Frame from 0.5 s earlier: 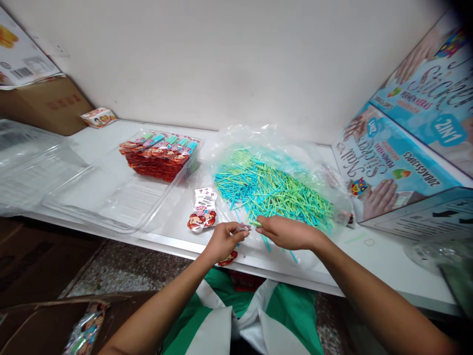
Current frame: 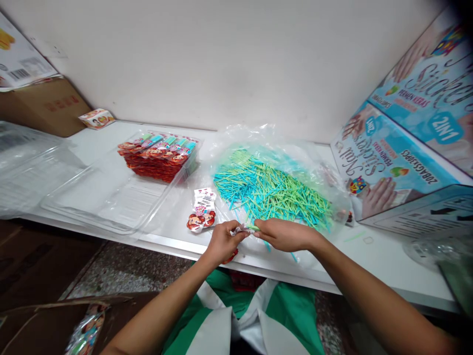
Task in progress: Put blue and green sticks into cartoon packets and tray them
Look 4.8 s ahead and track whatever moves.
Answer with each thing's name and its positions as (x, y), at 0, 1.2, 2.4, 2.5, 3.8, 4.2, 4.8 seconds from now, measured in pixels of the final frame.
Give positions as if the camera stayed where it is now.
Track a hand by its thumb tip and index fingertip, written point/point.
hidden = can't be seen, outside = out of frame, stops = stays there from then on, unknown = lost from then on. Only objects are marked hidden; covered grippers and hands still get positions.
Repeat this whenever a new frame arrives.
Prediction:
red cartoon packet: (234, 245) (241, 264) (238, 234) (239, 234) (239, 241) (242, 236) (250, 239)
left hand: (248, 233)/(245, 235) (252, 238)/(250, 240) (249, 236)/(246, 240) (250, 237)/(247, 241) (250, 240)/(245, 246) (250, 237)/(246, 243) (253, 241)/(251, 244)
right hand: (255, 234)/(261, 236) (257, 233)/(262, 236) (257, 233)/(248, 220) (257, 236)/(248, 222) (260, 242)/(264, 243) (260, 243)/(265, 245) (260, 243)/(247, 220)

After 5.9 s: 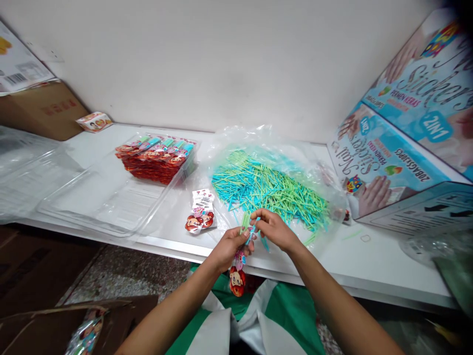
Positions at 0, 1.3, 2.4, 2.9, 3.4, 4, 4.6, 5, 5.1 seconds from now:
bunch of mostly green sticks: (247, 223) (247, 226) (244, 225) (240, 226) (241, 227) (244, 227) (244, 231) (241, 234) (240, 234)
left hand: (250, 230)/(255, 238) (250, 233)/(258, 238) (247, 232)/(251, 237) (247, 237)/(248, 236) stops
right hand: (254, 221)/(250, 219) (253, 222)/(249, 218) (260, 217)/(255, 216) (261, 230)/(262, 231) (261, 220)/(257, 208) (252, 214)/(254, 200) (254, 222)/(243, 213) (254, 225)/(246, 214) (252, 229)/(244, 220)

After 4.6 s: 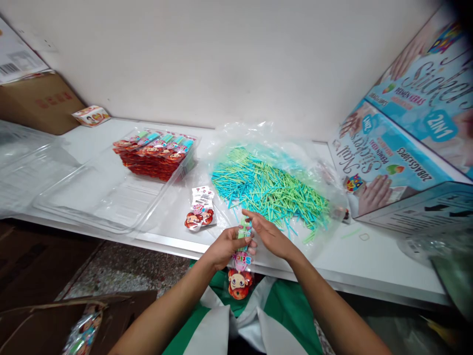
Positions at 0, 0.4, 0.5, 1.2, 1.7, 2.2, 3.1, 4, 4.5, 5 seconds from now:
red cartoon packet: (241, 266) (239, 264) (238, 263) (240, 260) (243, 244) (236, 233) (141, 131) (132, 138) stops
bunch of mostly green sticks: (245, 229) (242, 232) (241, 232) (243, 232) (244, 230) (244, 221) (145, 130) hidden hidden hidden
left hand: (252, 239)/(253, 237) (250, 237)/(252, 233) (249, 237)/(252, 232) (251, 240)/(254, 231) (251, 249)/(254, 242) (247, 240)/(248, 233) (144, 136)/(131, 128) (164, 146)/(165, 141) (166, 137)/(169, 137) (142, 164)/(140, 164)
right hand: (255, 220)/(244, 211) (255, 223)/(247, 212) (253, 227)/(245, 218) (256, 224)/(245, 220) (263, 226)/(257, 211) (245, 215)/(240, 211) (253, 204)/(251, 200) (250, 207)/(246, 206) (245, 211)/(241, 210) (245, 222)/(241, 219)

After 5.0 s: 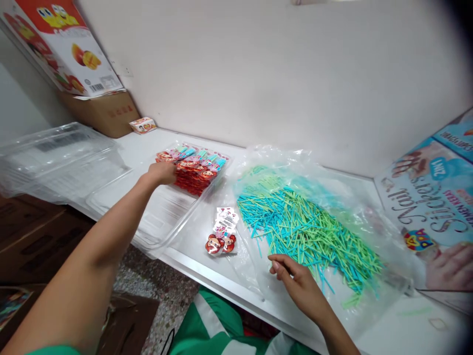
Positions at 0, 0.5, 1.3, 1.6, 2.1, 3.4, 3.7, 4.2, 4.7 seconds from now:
red cartoon packet: (217, 235) (217, 235) (220, 225) (221, 233) (243, 252) (253, 302) (255, 301) (255, 301) (252, 296)
left hand: (177, 177)/(175, 175) (199, 187)/(197, 191) (221, 224)/(214, 212) (219, 223)/(218, 224) (244, 245)/(247, 251) (268, 276)/(268, 281) (270, 275)/(270, 281) (269, 273)/(270, 278) (267, 271)/(268, 276)
right hand: (276, 264)/(269, 258) (269, 261)/(261, 258) (268, 276)/(260, 269) (267, 275)/(259, 269) (264, 270)/(262, 258) (309, 259)/(312, 259) (303, 259)/(307, 260) (283, 259)/(295, 254) (303, 241)/(305, 241)

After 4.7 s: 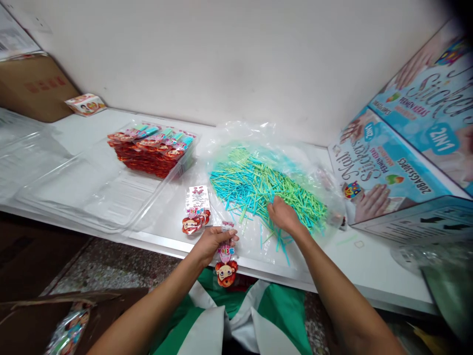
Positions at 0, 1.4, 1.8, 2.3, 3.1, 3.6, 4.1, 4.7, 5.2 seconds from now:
red cartoon packet: (226, 256) (224, 258) (231, 257) (243, 259) (234, 243) (236, 228) (238, 231) (231, 267) (232, 267)
bunch of mostly blue sticks: hidden (262, 205) (268, 210) (271, 208) (260, 214) (249, 226) (248, 229) (245, 232) (243, 223)
left hand: (236, 233)/(238, 237) (234, 233)/(236, 238) (241, 233)/(243, 235) (254, 237)/(258, 238) (249, 227)/(247, 227) (242, 228)/(241, 232) (243, 232)/(245, 229) (255, 237)/(254, 243) (249, 233)/(252, 237)
right hand: (269, 205)/(272, 205) (260, 206)/(260, 207) (266, 198)/(265, 203) (267, 204)/(267, 203) (260, 222)/(260, 225) (253, 235)/(257, 236) (254, 236)/(252, 230) (242, 216)/(242, 219) (253, 222)/(248, 219)

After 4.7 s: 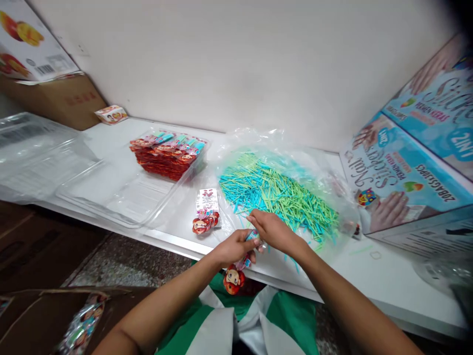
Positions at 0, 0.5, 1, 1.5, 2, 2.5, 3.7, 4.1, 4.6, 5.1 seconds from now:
red cartoon packet: (239, 266) (239, 267) (240, 267) (240, 267) (241, 267) (240, 268) (240, 267) (237, 269) (241, 255) (248, 238)
bunch of mostly blue sticks: (253, 234) (251, 224) (251, 225) (253, 226) (253, 228) (254, 228) (254, 228) (255, 227) (248, 218) (249, 224)
left hand: (262, 239)/(262, 245) (257, 234)/(260, 239) (256, 234)/(258, 240) (258, 235)/(262, 241) (258, 237)/(262, 246) (259, 236)/(265, 242) (258, 237)/(262, 243) (258, 236)/(262, 244) (250, 225)/(254, 229) (254, 242)/(256, 233)
right hand: (250, 218)/(250, 221) (261, 223)/(256, 221) (262, 225)/(259, 222) (265, 220)/(261, 225) (263, 224)/(259, 227) (261, 223)/(259, 227) (261, 229)/(258, 228) (260, 216)/(257, 217) (259, 223)/(258, 229) (267, 223)/(262, 222)

